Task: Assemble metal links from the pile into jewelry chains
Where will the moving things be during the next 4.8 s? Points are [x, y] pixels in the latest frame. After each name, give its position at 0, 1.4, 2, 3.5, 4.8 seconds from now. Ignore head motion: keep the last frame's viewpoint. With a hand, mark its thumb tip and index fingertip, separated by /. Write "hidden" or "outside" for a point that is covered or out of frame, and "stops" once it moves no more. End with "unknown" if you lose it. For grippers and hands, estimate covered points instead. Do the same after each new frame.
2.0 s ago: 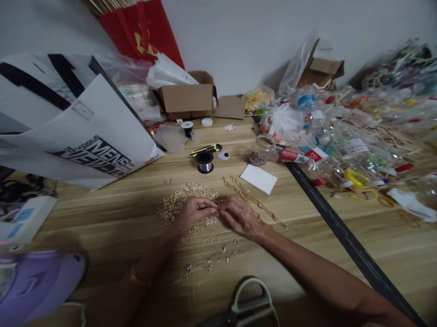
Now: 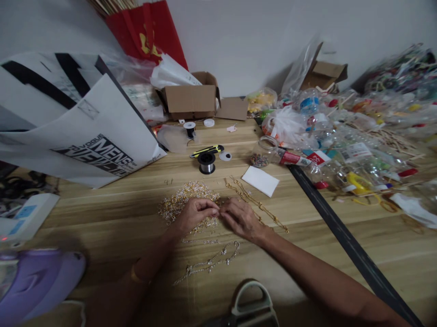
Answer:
left hand: [219, 212]/[219, 212] [218, 212]/[217, 214] [217, 212]/[216, 215] [215, 213]/[217, 216] [186, 192]/[188, 196]

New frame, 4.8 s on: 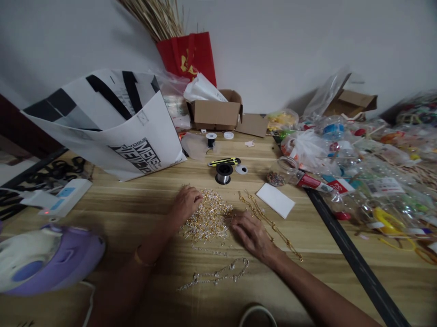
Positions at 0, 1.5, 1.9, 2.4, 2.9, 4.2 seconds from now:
left hand: [202, 198]/[203, 202] [232, 224]/[229, 223] [233, 225]/[230, 223] stops

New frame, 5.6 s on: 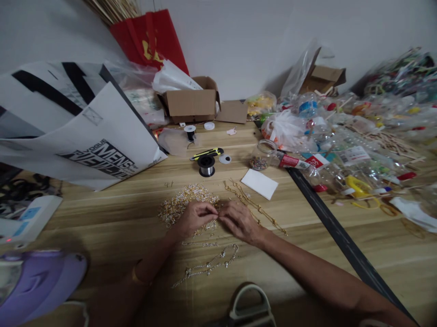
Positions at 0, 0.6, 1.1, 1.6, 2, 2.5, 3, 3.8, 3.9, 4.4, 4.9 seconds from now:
left hand: [218, 218]/[217, 217] [217, 215]/[216, 217] [217, 216]/[216, 217] [217, 217]/[216, 219] [218, 217]/[216, 220] [217, 218]/[216, 220] [217, 217]/[216, 219] [216, 218]/[215, 220] [215, 218]/[215, 220] [207, 207]/[206, 209] [184, 194]/[185, 194]

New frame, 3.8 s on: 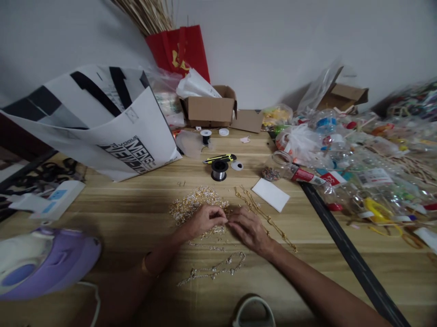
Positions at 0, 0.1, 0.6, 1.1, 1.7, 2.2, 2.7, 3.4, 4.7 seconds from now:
left hand: [226, 222]/[225, 224] [226, 221]/[225, 224] [218, 210]/[217, 211] [196, 194]/[197, 194] [194, 199]/[197, 202] [197, 200]/[198, 202] [202, 201]/[201, 204] [194, 194]/[195, 196] [195, 191]/[195, 192]

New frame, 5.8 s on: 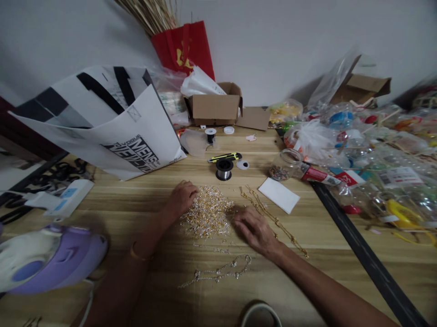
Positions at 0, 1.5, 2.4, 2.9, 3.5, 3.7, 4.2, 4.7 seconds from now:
left hand: [196, 193]/[199, 196] [199, 192]/[206, 195] [201, 194]/[207, 198] [210, 209]/[210, 212] [203, 199]/[203, 203] [206, 202]/[206, 206] [209, 200]/[208, 206] [210, 202]/[207, 209]

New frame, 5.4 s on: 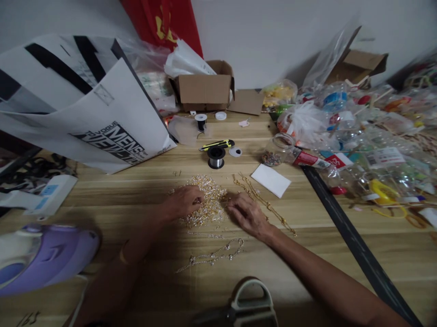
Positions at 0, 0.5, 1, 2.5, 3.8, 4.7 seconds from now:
left hand: [201, 203]/[201, 206] [197, 192]/[197, 193] [199, 195]/[198, 199] [226, 208]/[224, 208] stops

